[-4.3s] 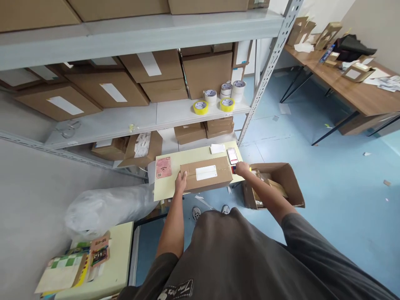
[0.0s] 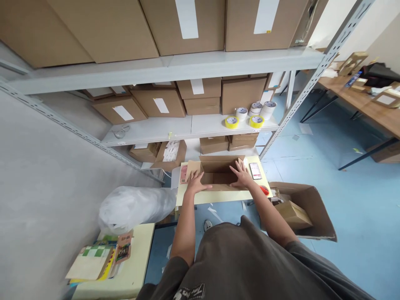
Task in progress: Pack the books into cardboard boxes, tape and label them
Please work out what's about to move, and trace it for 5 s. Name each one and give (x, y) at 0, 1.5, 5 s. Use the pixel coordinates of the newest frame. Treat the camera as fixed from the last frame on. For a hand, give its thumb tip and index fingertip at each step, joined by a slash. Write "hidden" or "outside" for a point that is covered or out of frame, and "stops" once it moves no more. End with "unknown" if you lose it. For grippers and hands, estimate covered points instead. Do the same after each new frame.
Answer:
pink book: (184, 174) (184, 174) (175, 184)
left hand: (210, 187)/(203, 173) (213, 184)/(206, 184) (169, 191)/(170, 191)
right hand: (230, 185)/(229, 166) (229, 164)/(227, 157) (182, 187)/(183, 186)

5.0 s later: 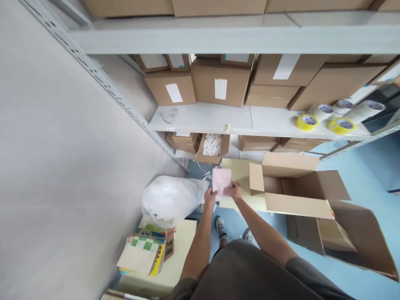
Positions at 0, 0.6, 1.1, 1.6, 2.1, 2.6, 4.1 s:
brown cardboard box: (292, 187) (292, 187) (292, 187) (289, 181) (291, 181) (290, 181) (262, 179)
pink book: (221, 182) (247, 170) (297, 177) (292, 185) (292, 185) (292, 185) hidden
left hand: (218, 190)/(217, 189) (242, 180)/(238, 174) (303, 189)/(296, 189) (279, 185)/(274, 183) (276, 183)/(268, 174) (272, 206)/(271, 185) (250, 169)/(242, 162)
right hand: (230, 188)/(229, 185) (262, 176)/(258, 168) (312, 178)/(303, 173) (306, 169)/(301, 160) (331, 182)/(328, 172) (324, 191)/(318, 179) (286, 184)/(295, 174)

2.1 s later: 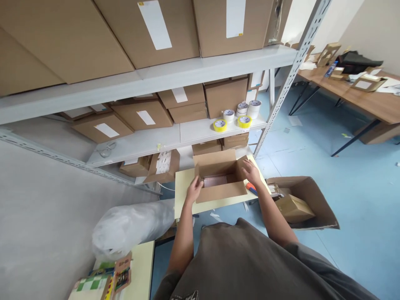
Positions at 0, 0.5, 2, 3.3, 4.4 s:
brown cardboard box: (219, 177) (221, 177) (202, 182) (201, 182) (206, 185)
orange and blue tape dispenser: (252, 188) (252, 188) (252, 188) (254, 184) (202, 178)
left hand: (203, 183)/(199, 178) (207, 204)/(207, 185) (185, 178)/(180, 173) (187, 178)/(179, 182) (186, 177)/(184, 176)
right hand: (242, 168)/(241, 161) (238, 178)/(238, 169) (219, 180)/(226, 170) (250, 185)/(252, 184) (201, 181)/(207, 179)

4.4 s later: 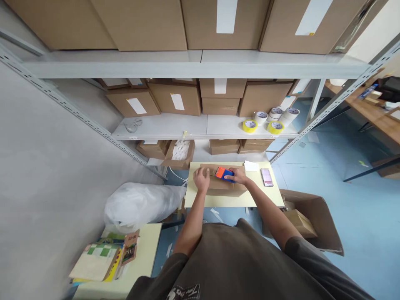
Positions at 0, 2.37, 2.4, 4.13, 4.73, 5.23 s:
brown cardboard box: (224, 181) (221, 181) (222, 181) hidden (240, 178) (218, 174)
orange and blue tape dispenser: (225, 174) (223, 174) (223, 174) (211, 170) (278, 180) (243, 171)
right hand: (224, 177)/(228, 175) (223, 175)/(229, 173) (224, 175)/(229, 173) (205, 171)/(215, 171) (277, 177)/(288, 181) (244, 169)/(255, 173)

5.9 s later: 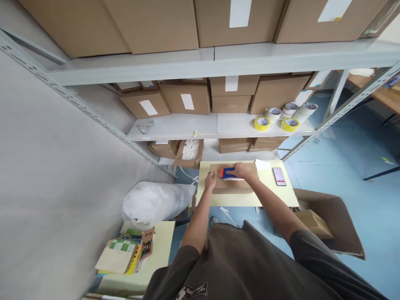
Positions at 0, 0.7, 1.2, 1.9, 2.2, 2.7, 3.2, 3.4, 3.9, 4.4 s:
brown cardboard box: (233, 179) (254, 179) (236, 173) (229, 177) (232, 174) (231, 174) (231, 172) (231, 173) (234, 169) (233, 170)
orange and blue tape dispenser: (228, 173) (307, 186) (268, 170) (226, 167) (277, 170) (260, 181) (264, 185) (265, 188) stops
left hand: (216, 171)/(214, 172) (238, 170)/(234, 170) (217, 169)/(215, 172) (213, 165)/(210, 164) (217, 164)/(214, 163) (217, 164)/(214, 163) (217, 164)/(215, 162) (218, 164)/(215, 163) (218, 164)/(215, 160) (223, 185)/(219, 180)
right hand: (225, 174)/(233, 171) (304, 184)/(316, 187) (269, 169)/(282, 173) (221, 167)/(231, 167) (274, 168)/(285, 171) (258, 180)/(263, 179) (265, 185)/(265, 186) (261, 174)/(258, 173) (254, 166)/(258, 163) (249, 185)/(249, 186)

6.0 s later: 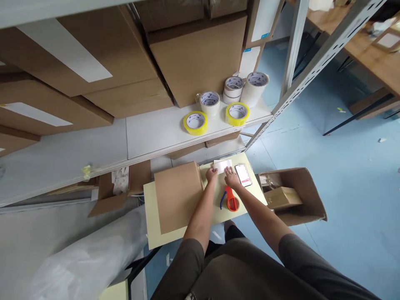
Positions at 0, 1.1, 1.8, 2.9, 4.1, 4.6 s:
white label sheet: (222, 166) (210, 178) (225, 175) (226, 186) (121, 235) (149, 241)
left hand: (217, 169)/(217, 171) (203, 180)/(200, 180) (218, 179)/(216, 174) (220, 178)/(219, 174) (118, 255)/(135, 234) (154, 241)/(149, 227)
right hand: (226, 177)/(225, 169) (216, 173)/(218, 170) (236, 167)/(234, 167) (232, 178)/(232, 177) (135, 259)/(143, 252) (151, 263)/(159, 254)

